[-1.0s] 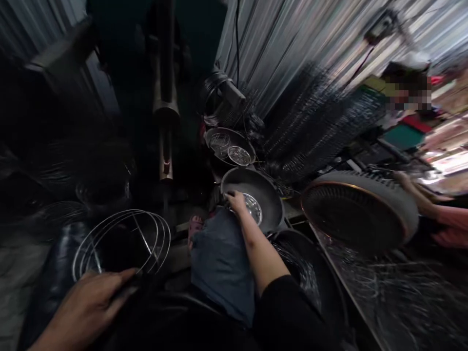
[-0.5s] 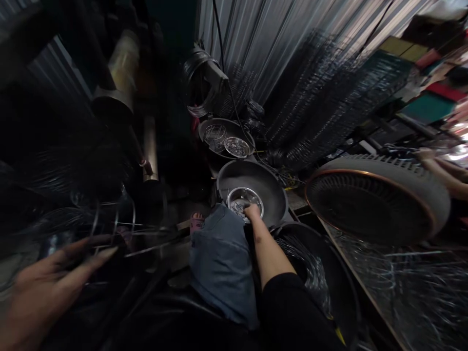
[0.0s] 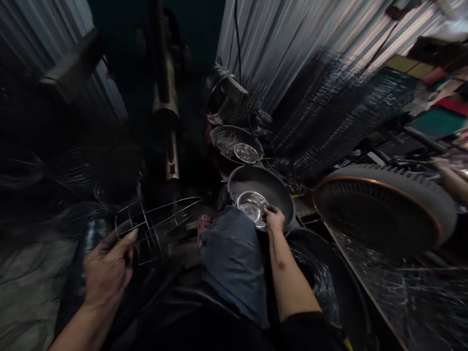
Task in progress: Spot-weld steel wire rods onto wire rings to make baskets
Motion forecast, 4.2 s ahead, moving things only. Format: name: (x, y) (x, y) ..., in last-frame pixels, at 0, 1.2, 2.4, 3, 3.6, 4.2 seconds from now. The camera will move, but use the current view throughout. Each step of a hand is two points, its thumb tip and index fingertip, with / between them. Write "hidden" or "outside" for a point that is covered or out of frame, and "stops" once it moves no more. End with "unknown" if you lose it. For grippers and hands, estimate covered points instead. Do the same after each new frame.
round wire basket with long handle: (143, 232) (147, 252) (150, 221) (141, 198) (136, 182) (132, 188)
right hand: (260, 205)/(261, 204) (168, 222)/(176, 220) (178, 211)/(180, 215) (170, 191)/(174, 194) (168, 171)/(173, 173) (147, 203)/(148, 200)

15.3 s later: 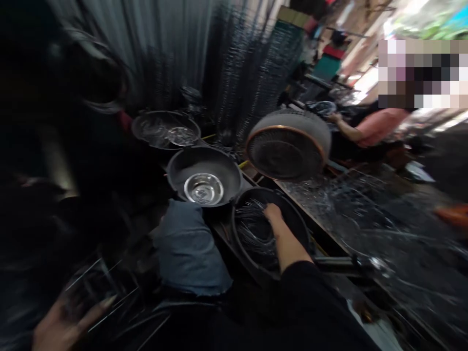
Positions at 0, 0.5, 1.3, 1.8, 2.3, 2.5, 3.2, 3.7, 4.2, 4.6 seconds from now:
round wire basket frame: hidden (99, 294) (4, 271) (9, 234) (7, 229) (2, 230) (5, 224) (21, 216) (20, 218) (17, 220)
bent steel wire rod: hidden hidden (82, 201) (72, 189) (72, 184) (69, 185) (70, 179) (74, 176) (77, 177) (75, 182)

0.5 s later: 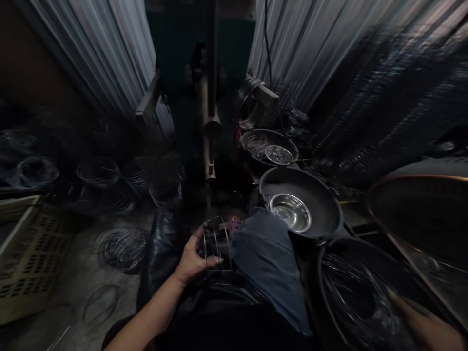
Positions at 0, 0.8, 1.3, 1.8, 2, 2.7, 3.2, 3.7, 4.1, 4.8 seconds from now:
round wire basket frame: (215, 244) (191, 202) (196, 184) (196, 181) (195, 180) (195, 178) (200, 176) (200, 177) stops
bent steel wire rod: hidden (231, 180) (226, 171) (226, 167) (225, 167) (225, 164) (226, 163) (227, 163) (231, 167) (225, 165)
left hand: (219, 259)/(205, 224) (197, 214)/(182, 187) (203, 196)/(192, 170) (204, 192)/(191, 165) (203, 191)/(191, 165) (205, 187)/(192, 162) (204, 187)/(193, 163) (203, 187)/(192, 163) stops

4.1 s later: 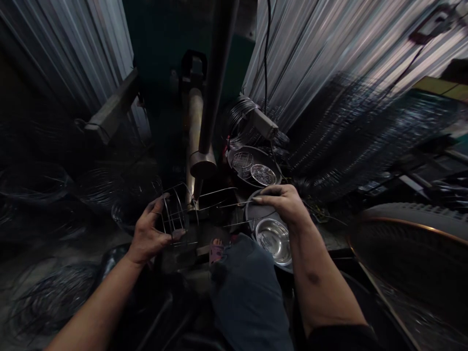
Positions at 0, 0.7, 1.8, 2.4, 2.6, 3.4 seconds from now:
round wire basket frame: (179, 214) (177, 215) (179, 208) (181, 210) (183, 228) (191, 293)
bent steel wire rod: (223, 205) (214, 200) (218, 193) (218, 194) hidden hidden
left hand: (185, 227)/(170, 194) (183, 224)/(169, 191) (186, 215)/(171, 186) (186, 216)/(172, 187) unknown
right hand: (254, 199)/(258, 199) (227, 200)/(232, 201) (227, 189)/(231, 190) (227, 190)/(231, 188) (219, 261)/(218, 253) (202, 253)/(202, 256)

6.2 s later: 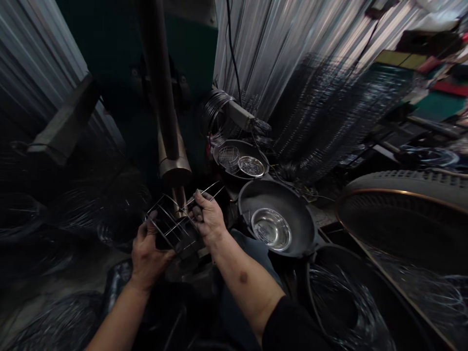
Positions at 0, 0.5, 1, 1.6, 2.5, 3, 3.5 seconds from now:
round wire basket frame: (170, 225) (172, 223) (173, 222) (170, 223) (167, 216) (169, 218) (168, 260)
bent steel wire rod: (207, 194) (208, 190) (211, 193) (206, 192) (202, 185) (203, 184) (202, 219)
right hand: (193, 187)/(198, 196) (193, 185)/(199, 192) (196, 188)/(201, 196) (199, 191)/(205, 197) (194, 183)/(200, 190) (193, 184)/(199, 189) (190, 246)/(193, 237)

